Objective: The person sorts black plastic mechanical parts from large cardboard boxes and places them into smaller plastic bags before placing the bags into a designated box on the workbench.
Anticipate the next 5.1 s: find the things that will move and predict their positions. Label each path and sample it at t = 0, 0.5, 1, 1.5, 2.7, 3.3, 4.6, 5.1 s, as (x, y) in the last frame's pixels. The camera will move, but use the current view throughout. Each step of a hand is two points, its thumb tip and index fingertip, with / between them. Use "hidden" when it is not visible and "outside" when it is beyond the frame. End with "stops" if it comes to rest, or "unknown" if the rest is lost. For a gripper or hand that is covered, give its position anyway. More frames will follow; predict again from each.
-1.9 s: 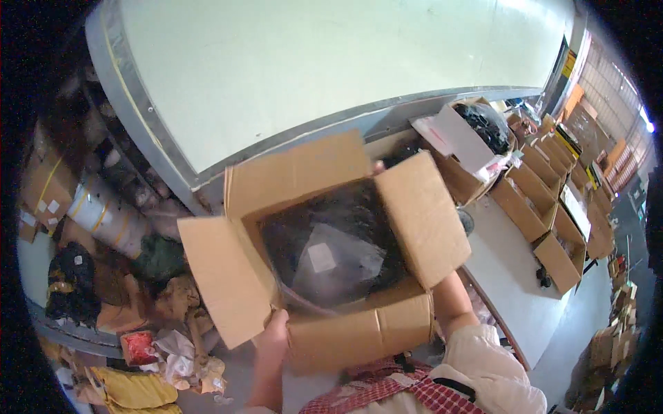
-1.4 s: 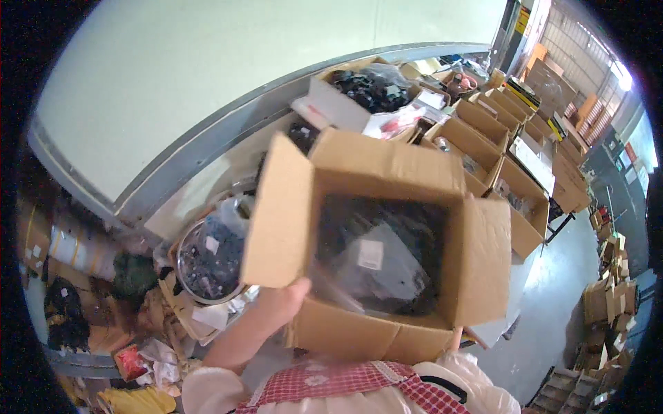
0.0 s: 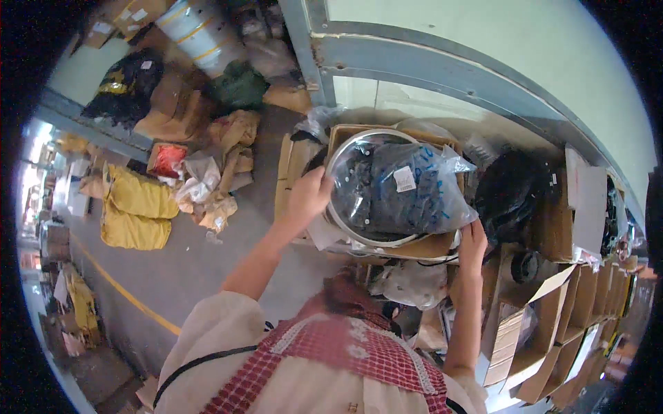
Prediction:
cardboard box topped with a metal bowl and blue-printed bag: (394, 191) (389, 187) (388, 189) (389, 190) outside (480, 409) (497, 407) (497, 407)
black plastic caster wheels: hidden hidden hidden hidden (520, 359) (520, 359) (516, 398) (387, 310)
left hand: (332, 178)/(325, 168) (338, 179)/(323, 175) (337, 181)/(330, 180) (327, 177)/(328, 179) (470, 387)/(468, 378) (519, 386)/(516, 376) (532, 373)/(532, 382) (381, 287)/(394, 294)
right hand: (463, 222)/(462, 214) (451, 199)/(455, 197) (454, 207)/(457, 204) (436, 191)/(444, 196) outside outside outside/(442, 410) (426, 304)/(434, 289)

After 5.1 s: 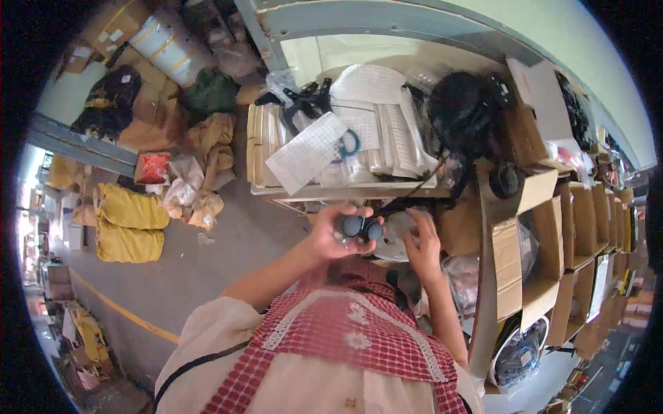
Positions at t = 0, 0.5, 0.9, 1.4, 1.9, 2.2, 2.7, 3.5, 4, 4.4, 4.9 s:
empty clear plastic bag: (526, 246) (526, 246) (526, 246) (526, 246) (526, 246) (526, 246) (526, 246) (566, 228) (629, 159) (617, 144) (599, 124)
black plastic caster wheels: (360, 228) (334, 202) (331, 192) (322, 186) (309, 184) (328, 196) (387, 225) (373, 227) (367, 223) (323, 230) (328, 209)
left hand: (351, 206)/(366, 213) (340, 203)/(343, 192) (338, 178)/(345, 175) (325, 171)/(329, 170) (312, 171)/(317, 173) (334, 177)/(340, 184) (397, 212)/(398, 218) (375, 211)/(379, 212) (367, 205)/(374, 207) (316, 215)/(323, 211) (332, 208)/(333, 195)
right hand: (409, 233)/(413, 215) (370, 178)/(366, 166) (365, 169)/(362, 160) (351, 174)/(351, 170) (352, 169)/(353, 166) (478, 227)/(483, 219) (531, 296)/(536, 290) (584, 251)/(581, 243) (617, 164)/(621, 153) (563, 90)/(566, 76) (374, 162)/(368, 157)

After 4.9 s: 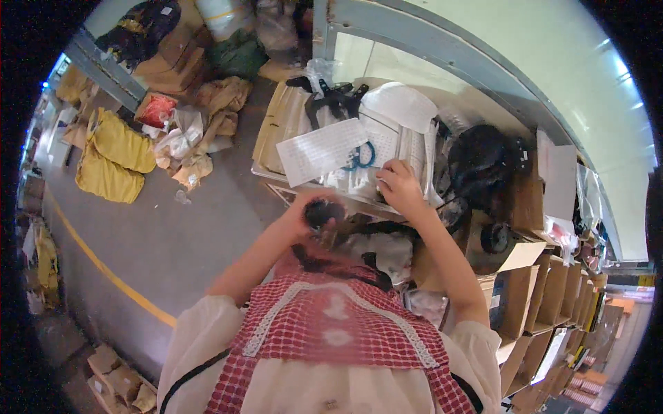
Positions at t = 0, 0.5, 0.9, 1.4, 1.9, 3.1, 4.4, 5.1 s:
empty clear plastic bag: (599, 217) (588, 197) stops
black plastic caster wheels: (323, 213) (329, 190) (333, 189) (318, 174) (323, 181) (333, 192) (332, 188) (327, 202)
left hand: (328, 213)/(332, 200) (340, 186)/(350, 179) (336, 173)/(347, 177) (332, 158)/(345, 171) (337, 162)/(346, 175) (348, 176)/(353, 180) (346, 170)/(354, 180) (368, 205)/(371, 209)
right hand: (384, 183)/(379, 177) (367, 181)/(371, 173) (366, 188)/(367, 179) (354, 182)/(357, 174) (353, 184)/(357, 179) (366, 186)/(369, 177) (367, 191)/(369, 182) (342, 209)/(346, 197)

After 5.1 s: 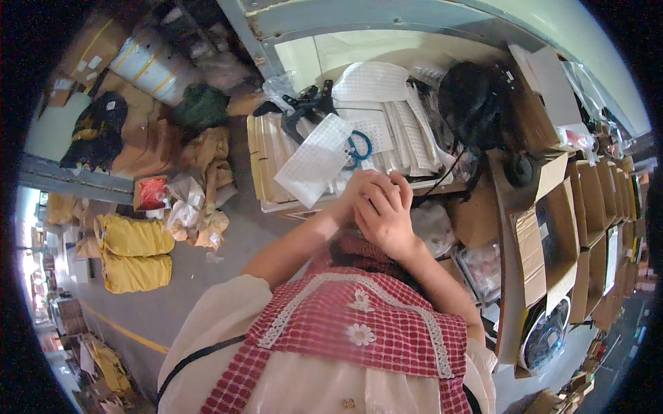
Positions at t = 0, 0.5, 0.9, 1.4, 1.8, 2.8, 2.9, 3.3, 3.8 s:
black plastic caster wheels: (344, 208) (346, 218) (297, 201) (259, 173) (251, 175) (304, 225) (293, 225) (288, 214) (306, 205)
flat white sticker sheet: (314, 159) (314, 159) (302, 147) (304, 151) (280, 82) (312, 145) stops
curled white sticker sheet: (371, 83) (371, 83) (371, 83) (371, 83) (371, 83) (371, 83) (369, 81) (341, 139) (378, 160)
folded white sticker sheet: hidden hidden hidden hidden hidden hidden hidden (311, 135) (351, 157)
left hand: (384, 194)/(389, 196) (352, 200)/(361, 202) (294, 183)/(303, 171) (255, 154)/(264, 151) (245, 141)/(242, 117) (304, 199)/(301, 183) (290, 200)/(286, 185) (292, 201)/(293, 177) (311, 182)/(322, 175)
right hand: (361, 210)/(358, 199) (404, 219)/(404, 209) (398, 216)/(399, 200) (369, 202)/(367, 185) (388, 206)/(390, 186) (342, 79)/(341, 77) (345, 69)/(344, 69) (380, 137)/(383, 126) (417, 160)/(415, 147)

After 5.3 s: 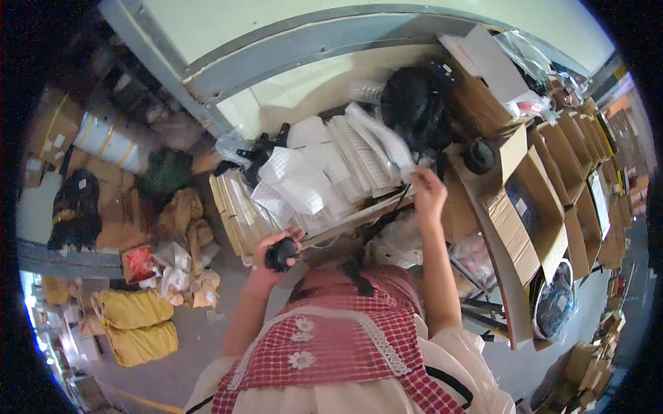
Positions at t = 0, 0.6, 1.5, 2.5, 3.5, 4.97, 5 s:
black plastic caster wheels: (281, 254) (277, 262) (340, 264) (495, 226) (496, 208) (545, 220) (547, 219)
curled white sticker sheet: (381, 140) (404, 131) (414, 224) (528, 187) (501, 179) (554, 186) (555, 186)
left hand: (282, 236)/(295, 231) (274, 242)/(287, 237) (368, 251)/(371, 242) (503, 197)/(498, 196) (496, 185)/(489, 205) (554, 201)/(546, 197) (556, 202)/(548, 197)
right hand: (415, 177)/(414, 171) (431, 174)/(429, 167) (422, 185)/(416, 165) (557, 188)/(557, 178) (562, 170)/(559, 166) (556, 205)/(562, 194) (556, 205)/(563, 194)

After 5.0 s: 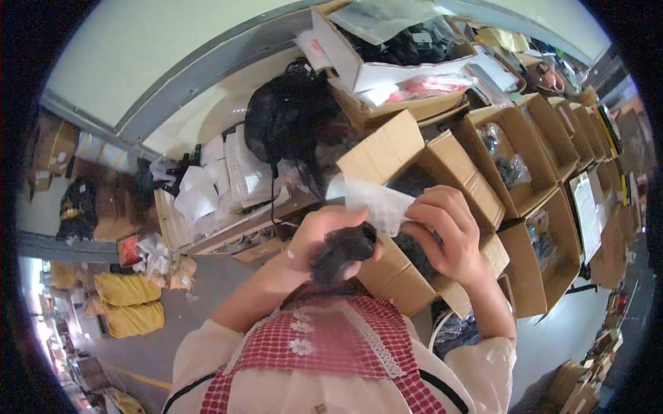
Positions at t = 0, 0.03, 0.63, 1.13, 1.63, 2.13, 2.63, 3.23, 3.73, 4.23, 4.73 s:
empty clear plastic bag: (385, 17) (385, 17) (385, 17) (385, 17) (385, 17) (385, 17) (385, 17) (385, 17) (385, 17) (385, 17) outside
black plastic caster wheels: (343, 253) (341, 252) (342, 245) (348, 241) (364, 214) (348, 227) (209, 196) (207, 213) (225, 240) (239, 239) (283, 156)
curled white sticker sheet: (373, 202) (371, 202) (388, 204) (393, 198) (379, 175) (366, 177) (183, 129) (190, 180) stops
white cardboard box of black casters: (392, 47) (392, 47) (392, 47) (392, 47) (392, 47) (392, 47) (392, 47) (392, 47) (392, 47) (392, 47) (378, 24)
left hand: (356, 227)/(381, 216) (354, 229)/(378, 216) (331, 201)/(372, 203) (356, 199)/(377, 214) (365, 177)/(384, 193) (351, 186)/(368, 189) (200, 165)/(205, 162) (200, 192)/(210, 200) (222, 218)/(235, 216) (242, 210)/(253, 207) (296, 125)/(306, 119)
right hand: (409, 228)/(414, 212) (409, 228)/(415, 212) (410, 231)/(412, 218) (418, 227)/(417, 214) (337, 265)/(329, 254) (400, 196)/(397, 173) (461, 182)/(457, 166) (473, 180)/(477, 162) (454, 117)/(456, 121) (443, 99)/(441, 88) (410, 42)/(413, 32)

